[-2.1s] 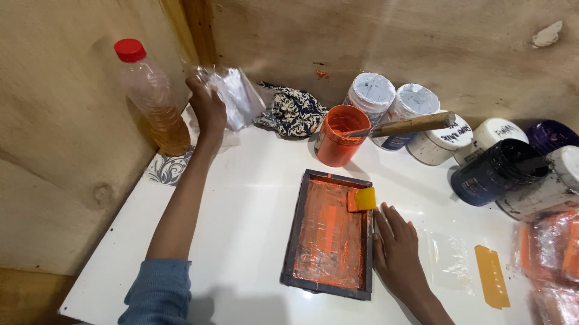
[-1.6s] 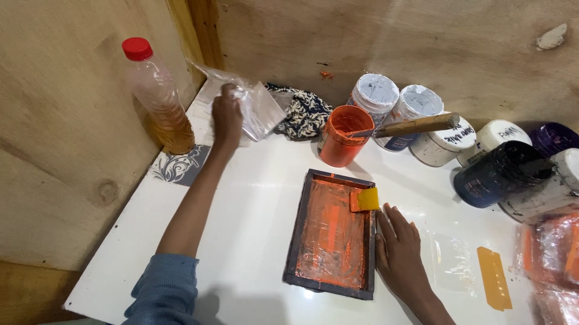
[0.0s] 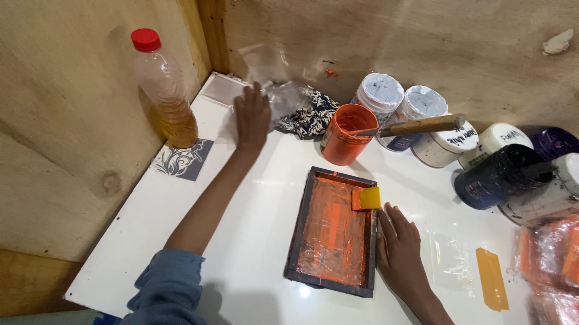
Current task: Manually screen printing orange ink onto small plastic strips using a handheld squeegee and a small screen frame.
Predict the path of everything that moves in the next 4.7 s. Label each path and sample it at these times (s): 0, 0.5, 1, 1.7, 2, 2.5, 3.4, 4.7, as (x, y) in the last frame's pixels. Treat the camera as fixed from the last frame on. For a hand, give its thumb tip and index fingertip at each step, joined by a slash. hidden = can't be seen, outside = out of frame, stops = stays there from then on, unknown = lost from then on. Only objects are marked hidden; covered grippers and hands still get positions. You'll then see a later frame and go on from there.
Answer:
dark screen printing frame with orange ink: (332, 231) (332, 231) (330, 230) (330, 229) (330, 229) (330, 229) (329, 227) (274, 180)
bunch of clear plastic bags: (270, 97) (245, 100) (242, 108) stops
left hand: (258, 111)/(261, 99) (290, 118)/(276, 91) (311, 202)/(307, 183) (308, 202)/(304, 180) (307, 202)/(304, 182) (306, 202)/(304, 182) (307, 200)/(303, 180) (251, 149)/(249, 143)
right hand: (381, 236)/(379, 211) (379, 237)/(378, 212) (377, 239)/(374, 212) (373, 239)/(371, 209) (372, 239)/(371, 209) (372, 238)/(371, 209) (372, 238)/(371, 208) (340, 268)/(331, 245)

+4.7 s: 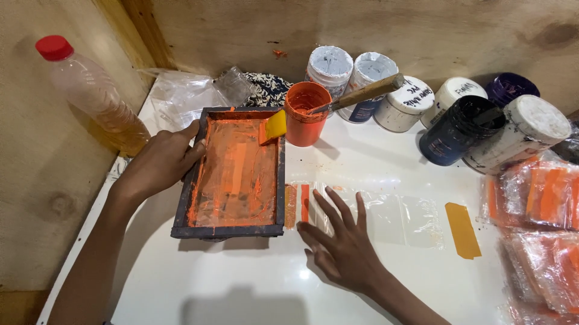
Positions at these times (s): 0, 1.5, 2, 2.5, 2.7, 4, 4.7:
dark screen printing frame with orange ink: (233, 172) (323, 212) stops
small yellow squeegee: (273, 127) (273, 127) (273, 127) (273, 127) (273, 127) (331, 168) (328, 189)
left hand: (202, 144)/(202, 138) (292, 191)/(283, 204) (292, 191)/(283, 207) (293, 158)/(282, 144) (297, 166)/(298, 147) (296, 174)/(303, 155) (297, 174)/(303, 154)
right hand: (313, 246)/(300, 226) (360, 206)/(362, 193) (358, 207)/(362, 195) (368, 193)/(370, 187) (373, 186)/(374, 172) (341, 172)/(335, 166) (337, 194)/(333, 190)

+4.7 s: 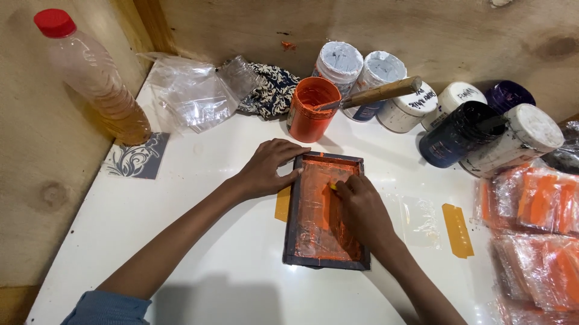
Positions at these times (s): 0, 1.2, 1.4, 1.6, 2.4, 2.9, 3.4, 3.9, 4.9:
small yellow squeegee: (334, 187) (324, 170) (323, 182) (322, 193) (322, 232) (324, 174) (316, 191) (322, 232) (328, 185)
right hand: (340, 192)/(336, 188) (333, 171)/(327, 171) (333, 183)/(326, 184) (335, 197)/(326, 196) (341, 239)/(327, 231) (328, 177)/(326, 175) (328, 192)/(318, 191) (335, 238)/(328, 229) (338, 188)/(330, 188)

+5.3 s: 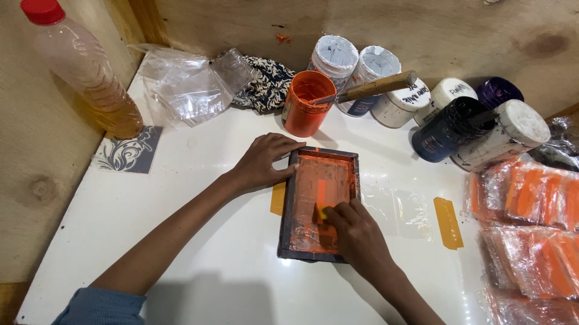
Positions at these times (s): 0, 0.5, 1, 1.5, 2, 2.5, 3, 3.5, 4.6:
small yellow squeegee: (322, 213) (331, 191) (314, 161) (315, 193) (327, 228) (326, 164) (319, 193) (323, 236) (349, 168)
left hand: (297, 167)/(306, 144) (299, 167)/(304, 145) (300, 166)/(303, 145) (299, 167)/(303, 146) (298, 166)/(305, 144) (299, 167)/(303, 145) (300, 167)/(303, 145) (297, 167)/(305, 144) (290, 173)/(285, 150)
right hand: (340, 222)/(326, 212) (345, 198)/(333, 192) (320, 162)/(316, 162) (329, 196)/(321, 197) (347, 231)/(329, 220) (328, 168)/(328, 165) (331, 196)/(322, 195) (346, 241)/(327, 233) (363, 169)/(352, 165)

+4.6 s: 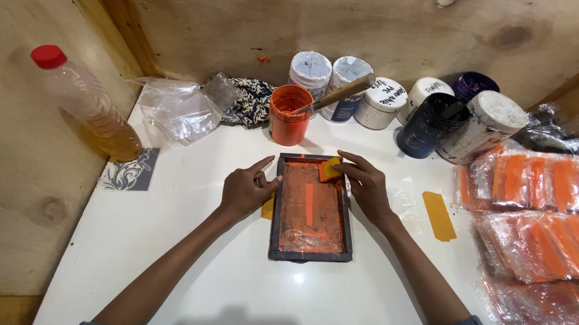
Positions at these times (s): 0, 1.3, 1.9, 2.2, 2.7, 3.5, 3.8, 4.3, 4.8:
left hand: (277, 180)/(273, 160) (287, 192)/(272, 178) (284, 189)/(276, 180) (282, 189)/(274, 179) (281, 189)/(274, 178) (280, 190)/(274, 179) (280, 190)/(273, 179) (280, 188)/(274, 178) (279, 189)/(274, 173)
right hand: (346, 170)/(333, 167) (342, 181)/(342, 162) (338, 183)/(343, 161) (338, 184)/(344, 160) (336, 185)/(343, 161) (337, 189)/(344, 161) (337, 189)/(344, 161) (339, 190)/(343, 161) (344, 186)/(344, 161)

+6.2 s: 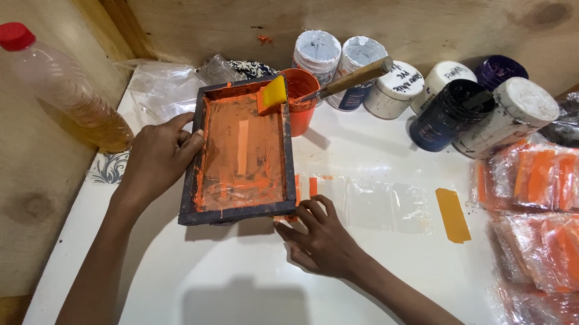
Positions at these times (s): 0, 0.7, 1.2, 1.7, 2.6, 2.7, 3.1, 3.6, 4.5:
dark screen printing frame with orange ink: (241, 150) (314, 206) (333, 205) (372, 181) (340, 200) (338, 200) stops
small yellow squeegee: (272, 95) (272, 95) (272, 95) (272, 95) (272, 95) (272, 95) (272, 95) (272, 95) (354, 164)
left hand: (198, 135)/(198, 124) (278, 187)/(269, 166) (290, 186)/(291, 166) (279, 183)/(281, 175) (269, 194)/(266, 166) (270, 194)/(266, 166) (268, 195)/(264, 165) (269, 197)/(265, 166) (307, 225)/(306, 177)
right hand: (291, 239)/(276, 224) (359, 199)/(355, 179) (370, 199)/(370, 180) (414, 184)/(413, 166) (375, 196)/(375, 179) (373, 197)/(373, 180) (369, 199)/(370, 181) (369, 200)/(369, 183) (362, 164)/(370, 159)

